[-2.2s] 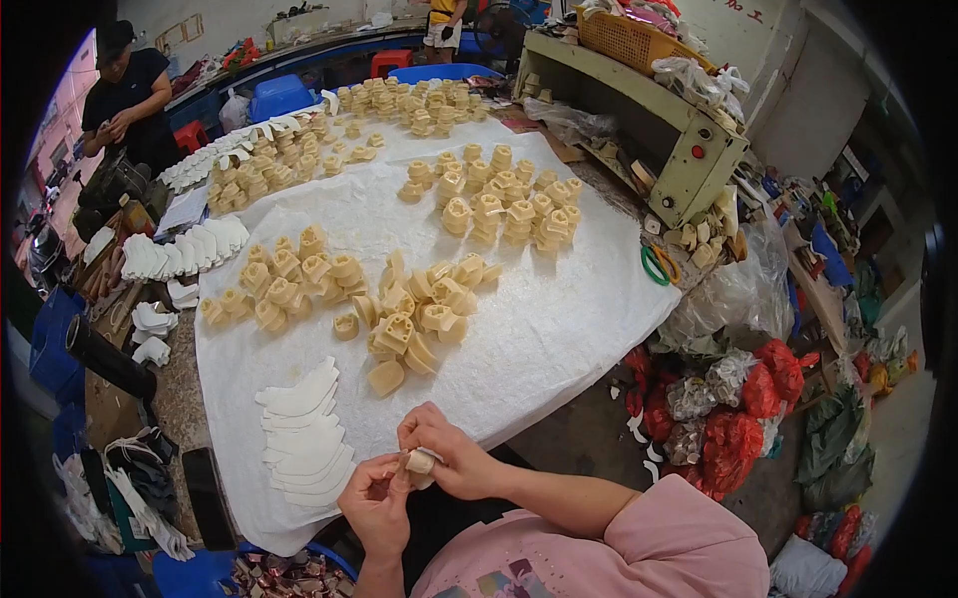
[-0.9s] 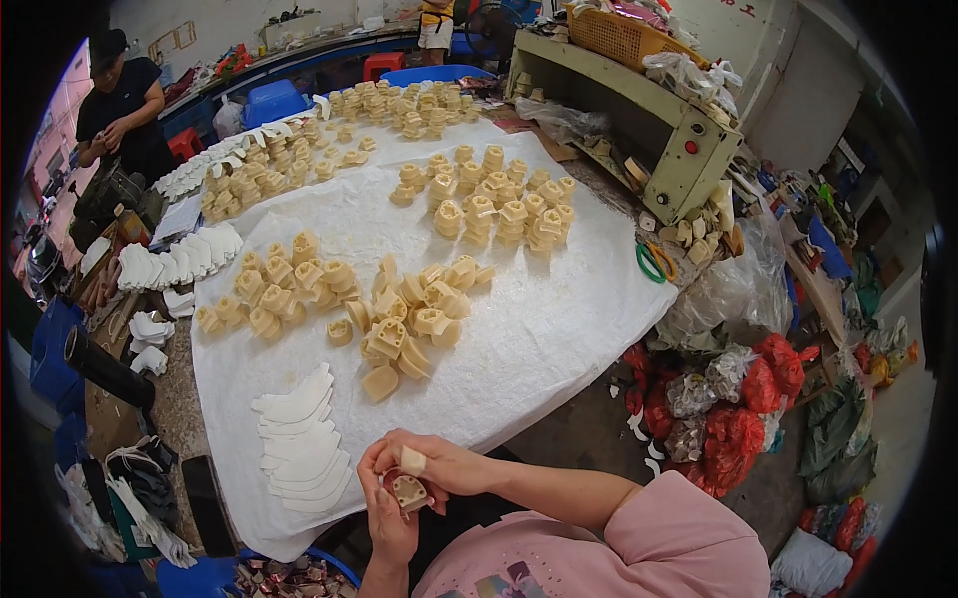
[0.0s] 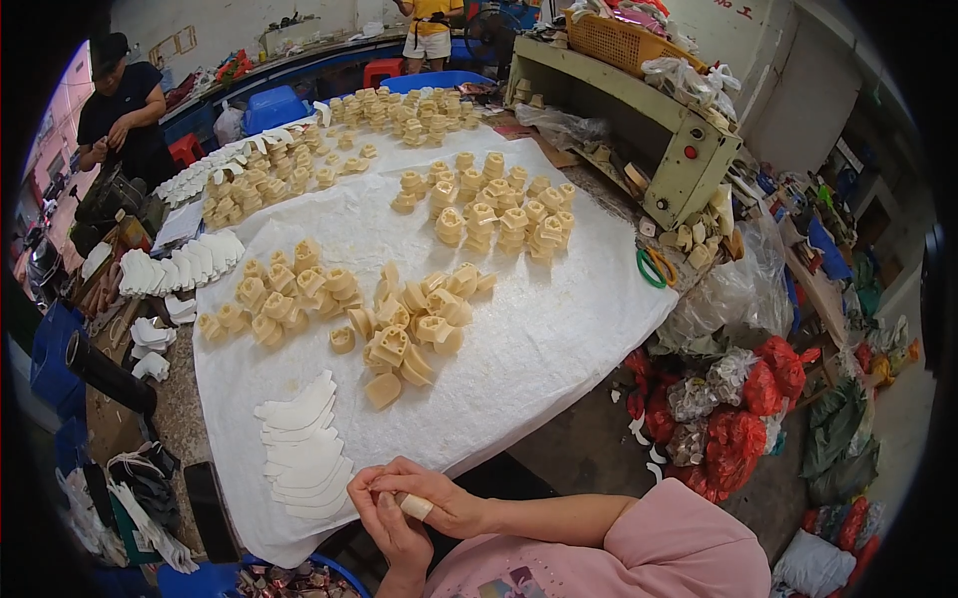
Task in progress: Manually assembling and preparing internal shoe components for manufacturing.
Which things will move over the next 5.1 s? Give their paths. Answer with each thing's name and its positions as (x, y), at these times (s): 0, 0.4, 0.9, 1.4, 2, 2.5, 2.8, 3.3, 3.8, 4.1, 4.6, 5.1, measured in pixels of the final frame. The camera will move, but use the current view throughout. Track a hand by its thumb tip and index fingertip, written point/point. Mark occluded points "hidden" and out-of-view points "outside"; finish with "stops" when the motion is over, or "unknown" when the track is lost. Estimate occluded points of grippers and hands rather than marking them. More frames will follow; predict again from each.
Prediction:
heel block wrapped in pink foil: (390, 488) (382, 484) (389, 480) (402, 486) (400, 487) (396, 489) (386, 483) (368, 486) (356, 484) (348, 479) (251, 465) (225, 399)
left hand: (381, 494)/(371, 464) (391, 505)/(353, 450) (412, 489)/(383, 460) (418, 495)/(395, 470) (424, 486)/(389, 481) (419, 478)/(384, 488) (416, 474)/(376, 486) (392, 479)/(360, 479) (380, 481)/(346, 476) (373, 477)/(340, 473) (268, 460)/(247, 457) (236, 397)/(226, 398)
right hand: (400, 504)/(369, 484) (400, 487)/(394, 459) (404, 467)/(398, 462) (405, 470)/(410, 469) (402, 466)/(397, 467) (400, 466)/(381, 464) (399, 459)/(377, 456) (405, 462)/(391, 438) outside (710, 597)/outside (644, 511)/(625, 525) (517, 277)/(509, 264)

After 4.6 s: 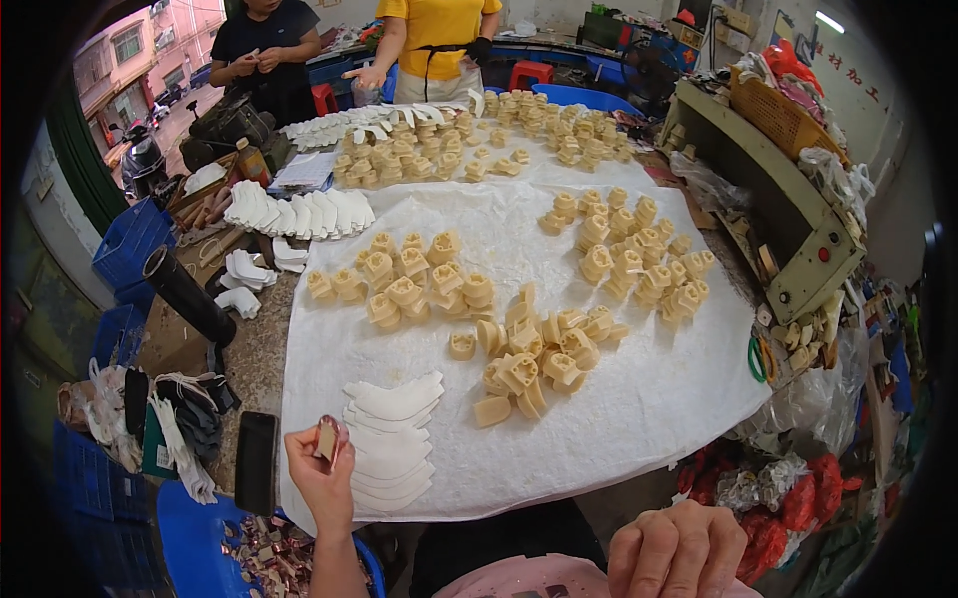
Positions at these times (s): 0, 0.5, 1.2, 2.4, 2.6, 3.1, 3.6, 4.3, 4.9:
heel block wrapped in pink foil: (326, 443) (311, 362) (308, 370) (308, 369) (308, 371) (310, 370) (311, 370) (312, 370) (310, 361)
left hand: (346, 443)/(324, 434) (325, 364)/(312, 361) (320, 371)/(309, 369) (319, 374)/(309, 371) (320, 374)/(309, 371) (320, 375)/(309, 371) (321, 376)/(311, 371) (323, 373)/(312, 368) (323, 361)/(311, 362)
right hand: outside (653, 342)/(647, 325) (640, 343)/(636, 338) (641, 350)/(637, 342) (639, 351)/(636, 343) (639, 350)/(635, 342) (638, 351)/(635, 342) (633, 347)/(628, 338) (615, 345)/(611, 336)

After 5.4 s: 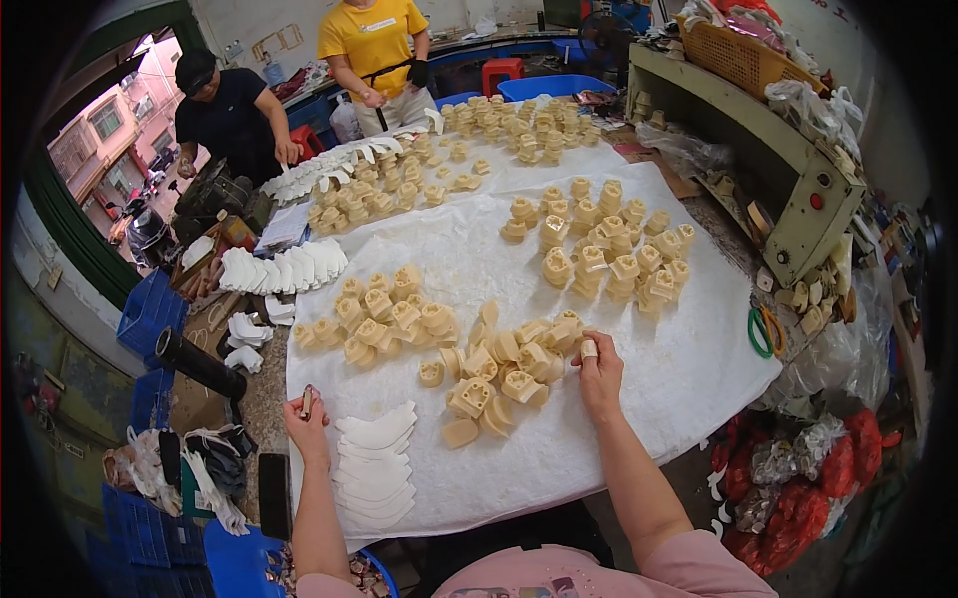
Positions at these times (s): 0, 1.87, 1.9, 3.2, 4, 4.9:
heel block wrapped in pink foil: (307, 402) outside outside hidden hidden hidden
curved pink foil strip with white back: hidden (371, 439) (371, 439) (358, 427) (367, 419) hidden
left hand: (317, 396)/(307, 402) outside outside (317, 468)/(334, 445) (388, 492)/(380, 462) (376, 492)/(369, 464)
right hand: (588, 343)/(584, 333) (439, 466)/(431, 453) (432, 467)/(422, 453) (401, 428)/(404, 427) (401, 420)/(400, 416) (426, 487)/(408, 475)

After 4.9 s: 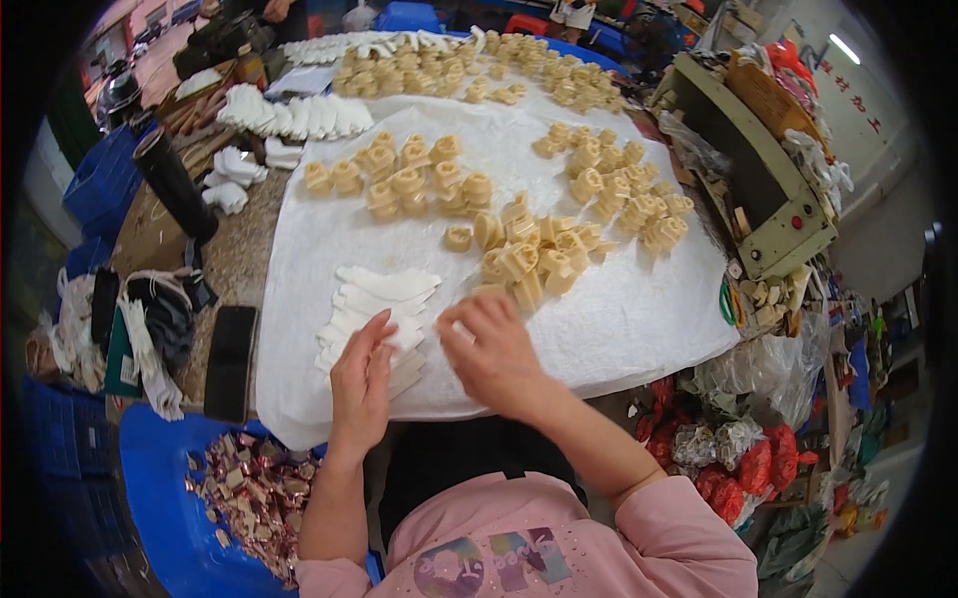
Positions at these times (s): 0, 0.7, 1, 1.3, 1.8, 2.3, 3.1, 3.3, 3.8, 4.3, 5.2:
curved pink foil strip with white back: hidden (468, 370) (477, 365) (473, 379) (483, 379) (493, 381) (504, 393) (561, 390) (521, 380) (489, 381) (512, 349)
curved pink foil strip with white back: hidden hidden hidden (464, 382) (474, 380) (483, 383) (416, 361) (387, 351) (387, 325) stops
beige plastic heel block: hidden (489, 298) (489, 298) (489, 298) (489, 298) (489, 298) (489, 298) (489, 298) (489, 298) (489, 298) (492, 324)
left hand: (394, 352)/(387, 318) (445, 379)/(458, 347) (463, 381)/(470, 345) (471, 383)/(475, 351) (469, 383)/(481, 352) (483, 386)/(490, 358) (357, 336)/(377, 325) (347, 342)/(348, 325) (432, 390)/(416, 334) (475, 384)/(484, 369) (497, 351)/(511, 335)
right hand: (456, 351)/(444, 330) (468, 382)/(466, 362) (481, 373)/(476, 366) (485, 380)/(481, 371) (486, 385)/(478, 380) (495, 383)/(485, 384) (553, 394)/(545, 392) (587, 384)/(580, 387) (541, 390)/(536, 385) (534, 324)/(533, 286) (523, 345)/(532, 313)

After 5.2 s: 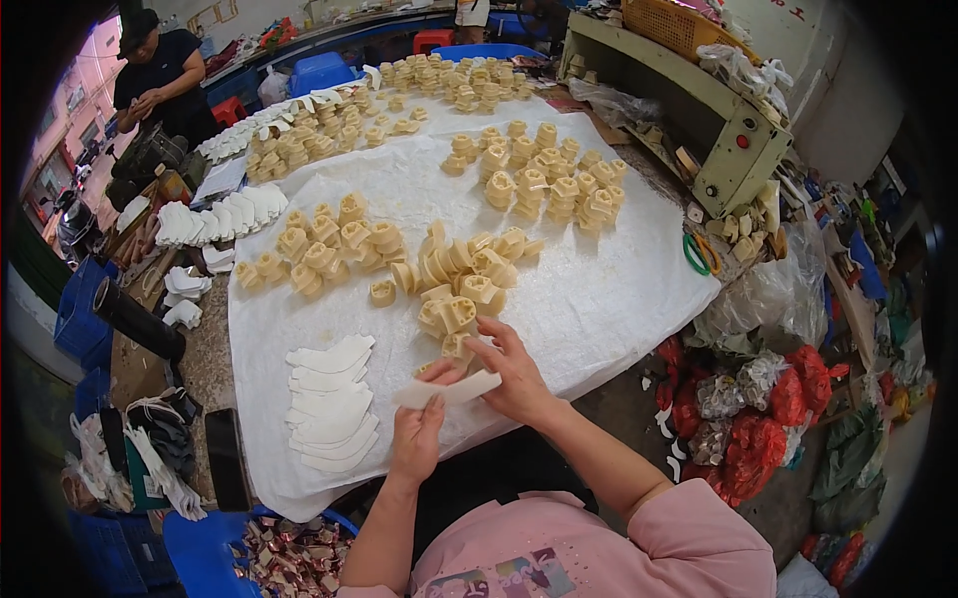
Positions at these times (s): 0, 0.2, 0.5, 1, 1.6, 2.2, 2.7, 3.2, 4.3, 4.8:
curved pink foil strip with white back: (446, 392) (446, 362) (437, 364) (435, 374) (485, 374) (414, 388) (396, 425) (393, 441) (412, 435) (424, 432)
beige plastic heel block: hidden hidden hidden (476, 370) (495, 335) (519, 339) (444, 426) (434, 444) (428, 430) (435, 428)
left hand: (438, 395)/(452, 374) (436, 365)/(448, 345) (430, 368)/(443, 350) (432, 382)/(445, 364) (482, 383)/(474, 356) (409, 392)/(430, 373) (402, 427)/(421, 401) (397, 447)/(421, 413) (403, 445)/(408, 431) (418, 445)/(416, 422)
right hand: (474, 376)/(470, 344) (483, 368)/(469, 336) (480, 363)/(463, 336) (484, 367)/(474, 348) (495, 350)/(484, 331) (541, 354)/(519, 324) (456, 427)/(453, 408) (447, 439)/(440, 430) (461, 441)/(451, 442) (461, 432)/(448, 429)

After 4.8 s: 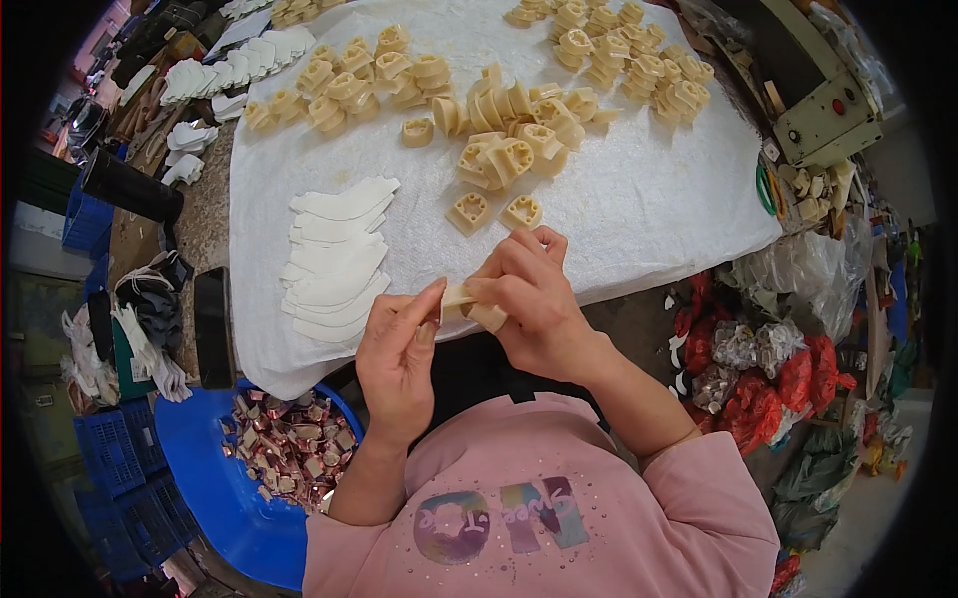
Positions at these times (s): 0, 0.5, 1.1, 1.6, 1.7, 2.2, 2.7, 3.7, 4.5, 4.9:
curved pink foil strip with white back: (445, 303) (438, 309) (447, 315) (457, 319) (459, 321) (465, 335) (473, 297) (483, 331) (457, 306) (464, 308)
beige plastic heel block: (460, 300) (451, 316) (457, 320) (472, 333) (473, 338) (468, 323) (444, 334) (471, 335) (448, 320) (471, 325)
left hand: (435, 321)/(436, 290) (440, 324)/(434, 299) (441, 320)/(444, 312) (455, 331)/(456, 313) (461, 332)/(460, 317) (474, 334)/(460, 336) (443, 349)/(437, 353) (464, 346)/(453, 350) (443, 319)/(430, 308) (459, 316)/(448, 305)
right hand: (491, 310)/(476, 304) (489, 326)/(474, 316) (492, 330)/(482, 331) (500, 337)/(487, 325) (504, 341)/(489, 329) (483, 343)/(477, 328) (500, 326)/(490, 311) (492, 327)/(476, 310) (476, 304)/(454, 279) (471, 311)/(467, 298)

